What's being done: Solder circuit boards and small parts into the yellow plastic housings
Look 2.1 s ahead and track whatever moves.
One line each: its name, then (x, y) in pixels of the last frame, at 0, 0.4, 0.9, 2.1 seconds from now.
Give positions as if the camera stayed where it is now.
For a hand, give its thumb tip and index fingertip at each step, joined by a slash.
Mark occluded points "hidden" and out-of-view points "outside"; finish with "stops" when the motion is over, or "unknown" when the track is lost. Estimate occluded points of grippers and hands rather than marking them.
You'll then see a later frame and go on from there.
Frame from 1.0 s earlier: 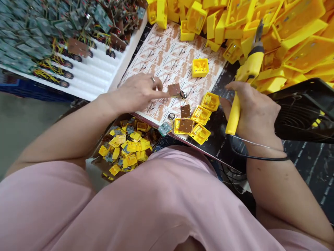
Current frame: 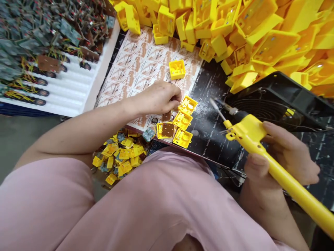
yellow soldering gun: (217, 112) (236, 135) (223, 135) (240, 138)
left hand: (175, 103)/(177, 104) (181, 98)/(181, 99) (180, 99)/(181, 100) (178, 102)/(177, 104)

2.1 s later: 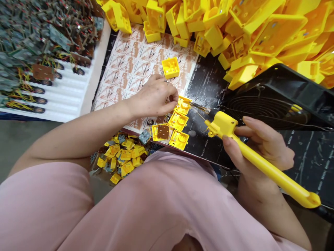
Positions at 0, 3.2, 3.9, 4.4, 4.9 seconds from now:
yellow soldering gun: (237, 139) outside outside outside outside
black fan with wire grille: (279, 100) (279, 100) (302, 141) (285, 139) (286, 145)
left hand: (173, 102)/(173, 104) (302, 30)/(308, 44) (297, 109)/(289, 98) (212, 93)/(203, 85) (289, 74)/(291, 77)
right hand: (222, 137)/(247, 117) outside (296, 163)/outside (291, 163)/outside (287, 170)/outside

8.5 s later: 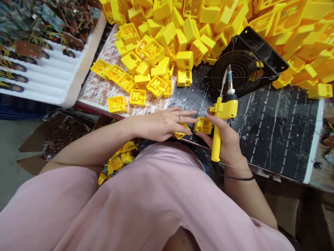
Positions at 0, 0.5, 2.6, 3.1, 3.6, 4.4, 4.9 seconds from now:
yellow soldering gun: (221, 119) (210, 119) hidden hidden (210, 125) (183, 109) (196, 116)
yellow plastic housing: (204, 125) (194, 125) hidden (196, 121) stops
yellow plastic housing: (182, 130) (179, 123) (185, 119) stops
small wired circuit board: hidden hidden (12, 4) (12, 5) (66, 52) (160, 118) (168, 120)
left hand: (172, 127)/(188, 134) (178, 130)/(187, 113) (133, 100)/(139, 91) outside/(30, 22) (82, 60)/(77, 51) (155, 125)/(162, 108) (164, 121)/(170, 111)
right hand: (197, 132)/(205, 115) (191, 133)/(196, 116) unknown

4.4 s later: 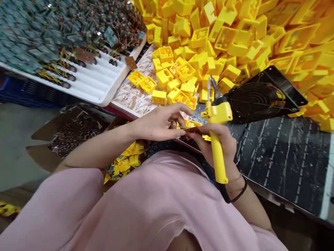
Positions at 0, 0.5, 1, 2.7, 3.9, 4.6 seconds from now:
yellow soldering gun: (217, 125) (230, 133) (231, 133) (221, 151) (218, 149) (215, 151)
small wired circuit board: (192, 130) (201, 133) (200, 136) hidden hidden hidden
left hand: (184, 134)/(192, 120) (196, 133)/(200, 124) (188, 131)/(189, 116) (173, 118)/(172, 117) stops
right hand: (189, 133)/(199, 128) (198, 136)/(211, 134) (198, 137)/(214, 134) (206, 150)/(219, 141) (207, 147)/(216, 139) (203, 148)/(209, 150)

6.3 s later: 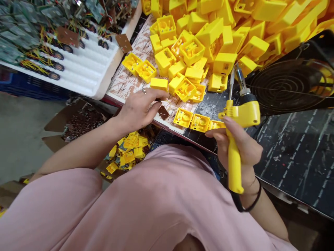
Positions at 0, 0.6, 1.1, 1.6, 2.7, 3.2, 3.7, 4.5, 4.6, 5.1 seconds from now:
yellow soldering gun: hidden (200, 112) (256, 136) hidden (244, 161) (248, 152) (252, 144) (265, 139) (259, 139) (242, 139)
yellow plastic housing: (217, 126) (222, 130) (228, 134) stops
small wired circuit board: (124, 43) (124, 43) (124, 43) (124, 43) (124, 43) (124, 43) (93, 4) (228, 134) (224, 136) (214, 138)
left hand: (157, 104)/(166, 98) (173, 110)/(171, 111) (178, 113)/(180, 115) (178, 114)/(176, 118) (177, 115)/(174, 117) (172, 93)/(174, 94) outside/(92, 6) (231, 128)/(225, 118) (231, 128)/(226, 114) (233, 130)/(217, 131)

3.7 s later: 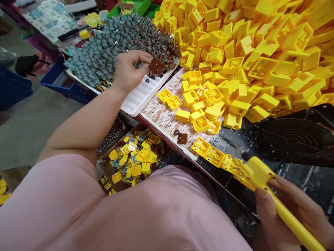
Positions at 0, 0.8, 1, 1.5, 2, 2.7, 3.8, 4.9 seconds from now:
yellow soldering gun: (267, 188) (279, 186) (273, 185) (257, 180) (314, 233) (259, 208) (269, 217) hidden
small wired circuit board: (157, 67) (242, 172) (238, 172) (228, 172) hidden hidden hidden hidden
left hand: (157, 59)/(154, 65) (246, 167)/(240, 156) (245, 167)/(240, 153) (247, 170)/(231, 166) (206, 147)/(203, 145) (207, 144)/(201, 144) (206, 152)/(201, 152) (209, 153)/(209, 152)
right hand: (249, 182)/(280, 178) (236, 173)/(252, 180) (231, 173)/(250, 179) (218, 176)/(238, 174) (298, 237)/(317, 203) (241, 195)/(257, 207) (255, 213)/(262, 210) unknown

